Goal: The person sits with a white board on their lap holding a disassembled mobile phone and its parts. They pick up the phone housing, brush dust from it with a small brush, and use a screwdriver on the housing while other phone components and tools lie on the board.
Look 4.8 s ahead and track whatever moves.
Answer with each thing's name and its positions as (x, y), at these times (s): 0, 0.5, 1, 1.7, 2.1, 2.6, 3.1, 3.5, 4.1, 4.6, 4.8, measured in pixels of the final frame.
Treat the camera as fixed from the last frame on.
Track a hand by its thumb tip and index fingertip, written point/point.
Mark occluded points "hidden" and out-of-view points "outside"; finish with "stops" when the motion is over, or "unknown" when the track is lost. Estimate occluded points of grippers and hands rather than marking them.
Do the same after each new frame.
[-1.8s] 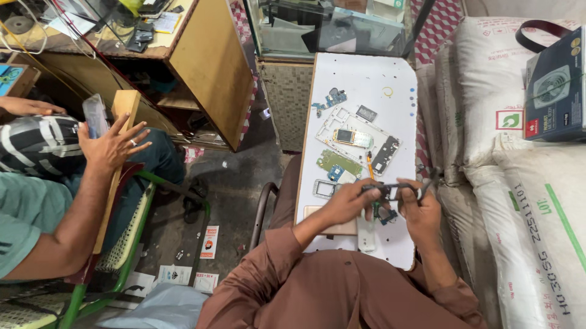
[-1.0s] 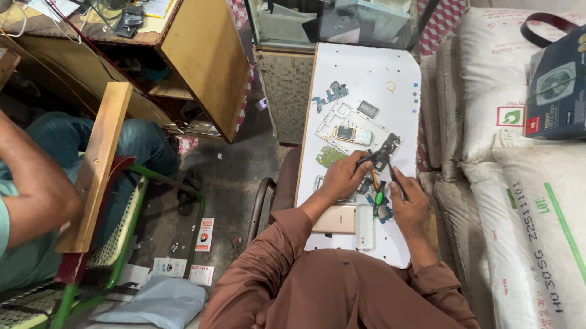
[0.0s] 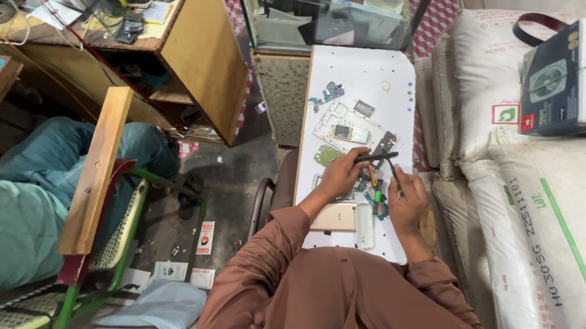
black and white toothbrush: (396, 176) (382, 173) (391, 179) (389, 182) (397, 175) (395, 179) (374, 175) (392, 168) (393, 178) (384, 176) (396, 171)
left hand: (367, 162)/(368, 150) (364, 159)/(363, 152) (369, 163)/(371, 153) (368, 162)/(368, 154) (364, 159)/(366, 154) (365, 160)/(371, 151) (361, 161)/(362, 136) (358, 158)/(365, 143) (353, 158)/(358, 149) (359, 156)/(364, 146) (354, 155)/(358, 146)
right hand: (391, 180)/(395, 165) (387, 181)/(387, 168) (388, 180)/(389, 167) (388, 180)/(390, 166) (391, 179)/(394, 165) (391, 181)/(394, 165) (382, 184)/(380, 169) (391, 180)/(392, 166) (390, 182)/(392, 169) (390, 187)/(392, 172) (396, 184)/(399, 170)

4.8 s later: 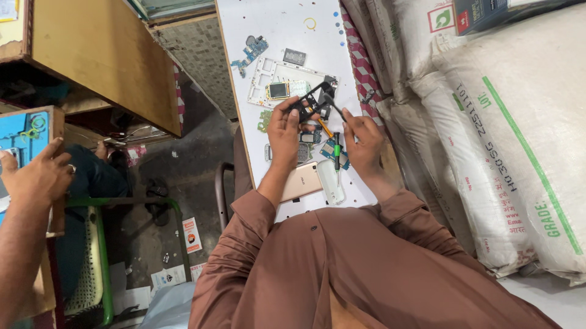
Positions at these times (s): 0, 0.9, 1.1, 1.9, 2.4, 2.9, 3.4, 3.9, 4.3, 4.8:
black phone housing: (311, 102) (319, 109) (323, 109) (316, 104) (317, 117) (312, 114) (315, 103) (316, 109) (311, 105) (308, 102)
black and white toothbrush: (341, 112) (337, 120) (325, 125) (348, 114) (345, 132) (341, 121) (349, 108) (324, 124) (339, 119) (363, 110)
left hand: (295, 109)/(296, 98) (303, 116)/(305, 104) (305, 116)/(307, 103) (299, 111)/(303, 100) (299, 110)/(304, 101) (293, 107)/(297, 99) (296, 110)/(301, 99) (299, 115)/(299, 104) (294, 113)/(295, 105) (294, 114)/(290, 106)
right hand: (344, 126)/(343, 110) (341, 129)/(338, 113) (337, 133)/(330, 118) (345, 120)/(344, 108) (340, 127)/(339, 116) (341, 123)/(339, 108) (346, 119)/(344, 105) (340, 131)/(332, 118) (344, 126)/(340, 113) (361, 120)/(365, 104)

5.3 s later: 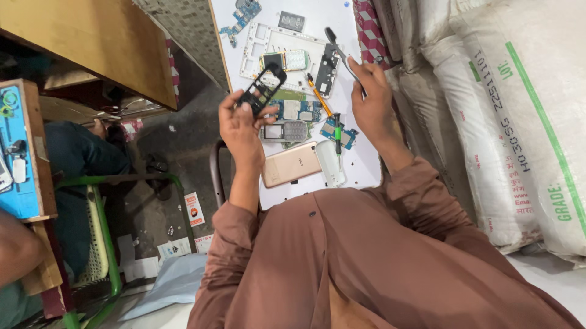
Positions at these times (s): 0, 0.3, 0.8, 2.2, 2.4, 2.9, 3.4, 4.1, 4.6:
black phone housing: (262, 89) (272, 104) (295, 113) (306, 125) (312, 135) (302, 131) (301, 130) (289, 121) (291, 111)
black and white toothbrush: (346, 60) (323, 13) (303, 11) (368, 90) (361, 76) (349, 53) (342, 49) (337, 46) (337, 46)
orange screwdriver: (320, 97) (320, 97) (320, 97) (320, 97) (320, 97) (320, 97) (320, 97) (315, 92) (377, 105)
left hand: (248, 104)/(243, 91) (269, 123)/(255, 103) (281, 126)/(266, 101) (289, 114)/(302, 98) (294, 123)/(308, 110) (281, 120)/(294, 110) (280, 120)/(294, 108) (267, 114)/(276, 100) (271, 104)/(278, 89)
right hand: (357, 83)/(350, 58) (343, 43)/(330, 20) (328, 29)/(319, 3) (374, 100)/(373, 102) (367, 107)/(368, 104) (360, 65)/(357, 49) (333, 45)/(337, 40) (319, 105)/(318, 90) (374, 110)/(382, 103)

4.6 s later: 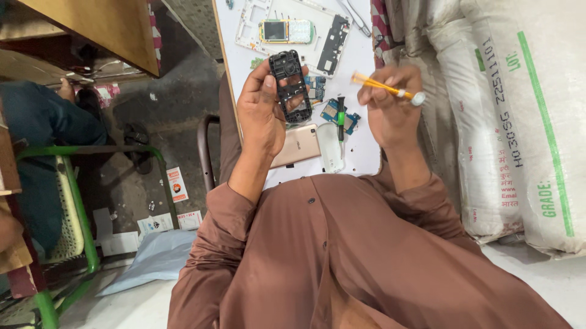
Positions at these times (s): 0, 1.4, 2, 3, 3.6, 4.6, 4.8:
black phone housing: (290, 87) (298, 78) (316, 77) (293, 47) (294, 52) stops
orange screwdriver: (386, 88) (368, 106) (373, 77) (351, 84) stops
left hand: (269, 77)/(277, 61) (273, 71)/(279, 49) (321, 102)/(315, 69) (302, 63)/(293, 36) (303, 63)/(296, 37) (302, 56)/(296, 49) (302, 57)/(296, 50)
right hand: (380, 92)/(389, 85) (353, 104)/(340, 91) (341, 86)/(338, 76) (339, 81)/(335, 73) (335, 81)/(332, 74) stops

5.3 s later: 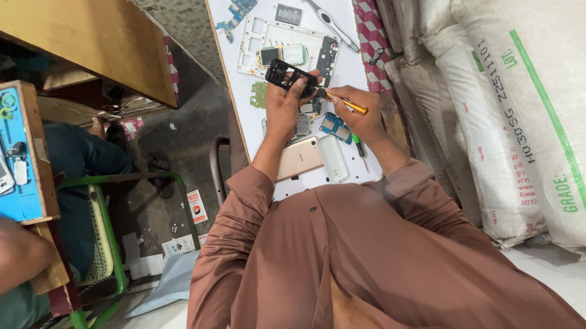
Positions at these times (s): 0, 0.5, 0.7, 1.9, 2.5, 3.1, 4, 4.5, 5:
orange screwdriver: (345, 102) (347, 102) (348, 101) (350, 101) (349, 103) (378, 79) (368, 97) (350, 95) (346, 96)
left hand: (301, 79)/(300, 75) (301, 81)/(302, 77) (302, 82)/(302, 78) (302, 82)/(302, 80) (302, 81)/(302, 78) (302, 81)/(301, 79) (301, 82)/(293, 64) (307, 87)/(304, 73) (311, 90)/(309, 77)
right hand: (336, 98)/(329, 90) (336, 98)/(329, 92) (335, 98)/(328, 93) (335, 99)/(328, 96) (336, 105)/(329, 103) (373, 69)/(360, 72) (354, 93)/(352, 86) (337, 97)/(334, 87) (339, 101)/(330, 87)

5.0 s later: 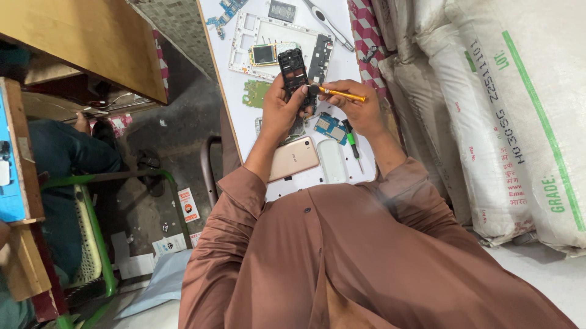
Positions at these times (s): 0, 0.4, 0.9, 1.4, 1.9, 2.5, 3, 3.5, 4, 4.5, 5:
black phone housing: (296, 80) (298, 79) (299, 74) (308, 73) (295, 75) (301, 81) (307, 81) stops
orange screwdriver: (341, 94) (342, 91) (341, 84) (351, 78) (361, 77) (348, 85) stops
left hand: (306, 88)/(303, 74) (308, 91)/(306, 76) (309, 86)/(297, 60) (312, 84)/(309, 62) (300, 81)/(301, 69) (303, 87)/(302, 68) (309, 91)/(308, 69) (312, 92)/(311, 68) (312, 93)/(312, 70) (307, 91)/(314, 83) (308, 93)/(311, 75)
right hand: (333, 100)/(325, 85) (334, 96)/(326, 84) (335, 87)/(327, 75) (344, 79)/(337, 69) (359, 78)/(349, 64) (342, 86)/(334, 73) stops

